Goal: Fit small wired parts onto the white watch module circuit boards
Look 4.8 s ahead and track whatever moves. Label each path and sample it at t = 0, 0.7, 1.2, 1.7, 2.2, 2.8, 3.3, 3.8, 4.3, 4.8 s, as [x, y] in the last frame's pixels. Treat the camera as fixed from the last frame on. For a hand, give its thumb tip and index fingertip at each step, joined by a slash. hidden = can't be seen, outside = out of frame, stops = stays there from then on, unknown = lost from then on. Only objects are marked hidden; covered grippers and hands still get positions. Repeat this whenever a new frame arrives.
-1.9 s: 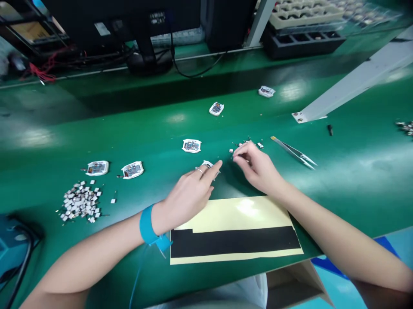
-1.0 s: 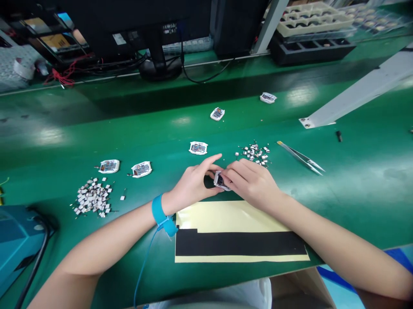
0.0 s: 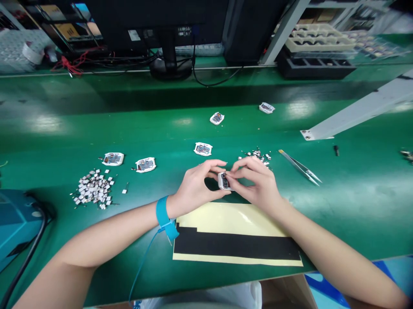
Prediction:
white watch module: [224, 181] [220, 187] [168, 176] stops
white watch module: [203, 149] [203, 149] [203, 152] [236, 180] [231, 182] stops
left hand: [231, 193]/[227, 165] [224, 199]/[221, 168] [176, 177]/[177, 167] [241, 161]/[244, 166] [225, 182]/[228, 181] [225, 182]/[227, 181] [228, 181]/[232, 180] [231, 181]/[232, 182] [231, 181]/[233, 182] [230, 184]/[232, 181]
right hand: [228, 176]/[230, 179] [224, 179]/[219, 182] [212, 155]/[199, 152] [232, 194]/[244, 180] [234, 181]/[232, 184] [239, 188]/[233, 171] [233, 189]/[229, 175] stops

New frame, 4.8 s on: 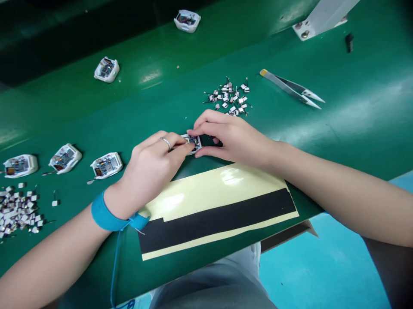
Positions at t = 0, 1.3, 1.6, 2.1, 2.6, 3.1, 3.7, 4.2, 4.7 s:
white watch module: [191, 143] [193, 144] [192, 144] [184, 144] [183, 145] [174, 143] [156, 143] [141, 149] [125, 150]
black plastic pry tool: hidden hidden [212, 126] [201, 137] [199, 140] [209, 113] hidden hidden hidden
left hand: [187, 151]/[192, 145] [188, 151]/[194, 145] [189, 152]/[193, 148] [183, 153]/[192, 148] [183, 154]/[190, 149] [186, 154]/[186, 136] [177, 151]/[170, 106] [182, 159]/[165, 99] [178, 154]/[154, 95]
right hand: [196, 154]/[189, 137] [196, 155]/[189, 138] [205, 135]/[191, 129] [200, 141]/[200, 141] [198, 145]/[200, 149] [211, 115]/[213, 115] [174, 137]/[179, 136] [168, 136]/[175, 142] [169, 129]/[160, 133]

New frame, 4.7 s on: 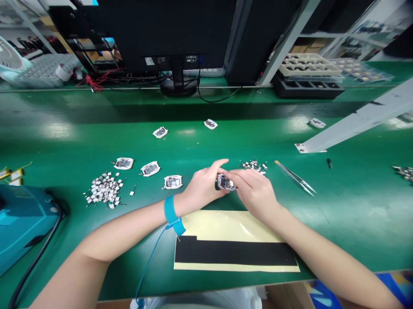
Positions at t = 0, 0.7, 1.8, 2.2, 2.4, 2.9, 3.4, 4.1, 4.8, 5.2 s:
white watch module: [225, 182] [223, 180] [187, 176] [178, 178] [165, 173] [104, 159] [97, 158] stops
white watch module: [160, 132] [160, 132] [160, 132] [160, 132] [160, 132] [148, 135] [219, 187] stops
left hand: [228, 190]/[230, 161] [232, 191]/[229, 163] [191, 187]/[183, 157] [188, 189]/[180, 161] [155, 177]/[146, 154] [103, 156]/[103, 147] [233, 163]/[235, 162] [237, 161]/[235, 160] [218, 189]/[218, 192] [218, 187]/[220, 188]
right hand: [235, 178]/[226, 177] [228, 178]/[230, 180] [180, 170]/[186, 171] [176, 175]/[180, 178] [164, 159]/[156, 164] [138, 137]/[139, 132] [215, 196]/[213, 178] [239, 181]/[233, 175] [232, 187]/[231, 182] [223, 195]/[220, 181]

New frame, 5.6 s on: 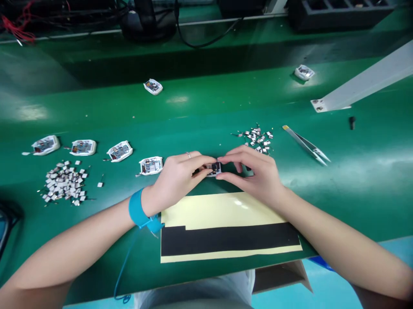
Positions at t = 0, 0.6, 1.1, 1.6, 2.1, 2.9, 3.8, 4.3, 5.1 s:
left hand: [213, 169]/[217, 164] [213, 174]/[217, 173] stops
right hand: [218, 176]/[217, 162] [223, 173]/[221, 175] [216, 177]/[214, 159] [217, 177]/[214, 161] stops

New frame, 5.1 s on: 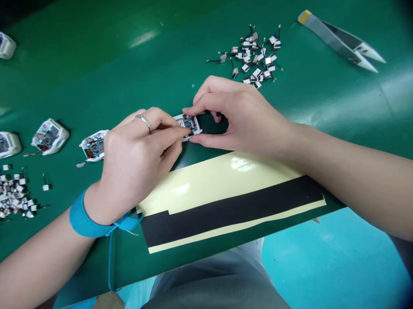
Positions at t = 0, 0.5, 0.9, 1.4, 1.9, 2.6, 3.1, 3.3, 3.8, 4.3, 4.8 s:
black plastic pry tool: hidden [205, 92] [198, 110] [191, 122] [191, 119] [208, 90] [205, 99] [202, 102] [203, 100] [203, 101] [202, 105]
left hand: [184, 136]/[189, 135] [181, 135]/[186, 136] [178, 139]/[185, 138] [176, 140]/[184, 140] [177, 140]/[184, 139] [184, 136]/[188, 138] stops
right hand: [193, 139]/[187, 118] [203, 93]/[196, 103] [198, 119]/[191, 116] [193, 126]/[182, 129] [193, 124]/[188, 127] [202, 88]/[223, 88] [198, 99]/[220, 100] [194, 101]/[213, 101] [196, 100]/[219, 101] [200, 102]/[218, 102] [197, 110]/[215, 105]

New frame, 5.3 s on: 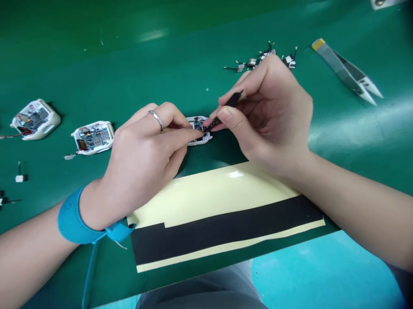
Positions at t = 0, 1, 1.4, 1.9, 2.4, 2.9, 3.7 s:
white watch module: [198, 130] [199, 130] [197, 131] [191, 125] [179, 115] [148, 100] hidden
black plastic pry tool: [225, 110] [224, 114] [219, 123] [270, 52] hidden hidden hidden
left hand: [193, 135]/[204, 134] [195, 135]/[202, 136] [195, 136]/[198, 140] [187, 142]/[197, 127] [178, 131]/[176, 58] unknown
right hand: [219, 113]/[238, 114] [218, 120]/[234, 122] [214, 123]/[222, 131] [242, 72]/[256, 70] [189, 109]/[193, 118] unknown

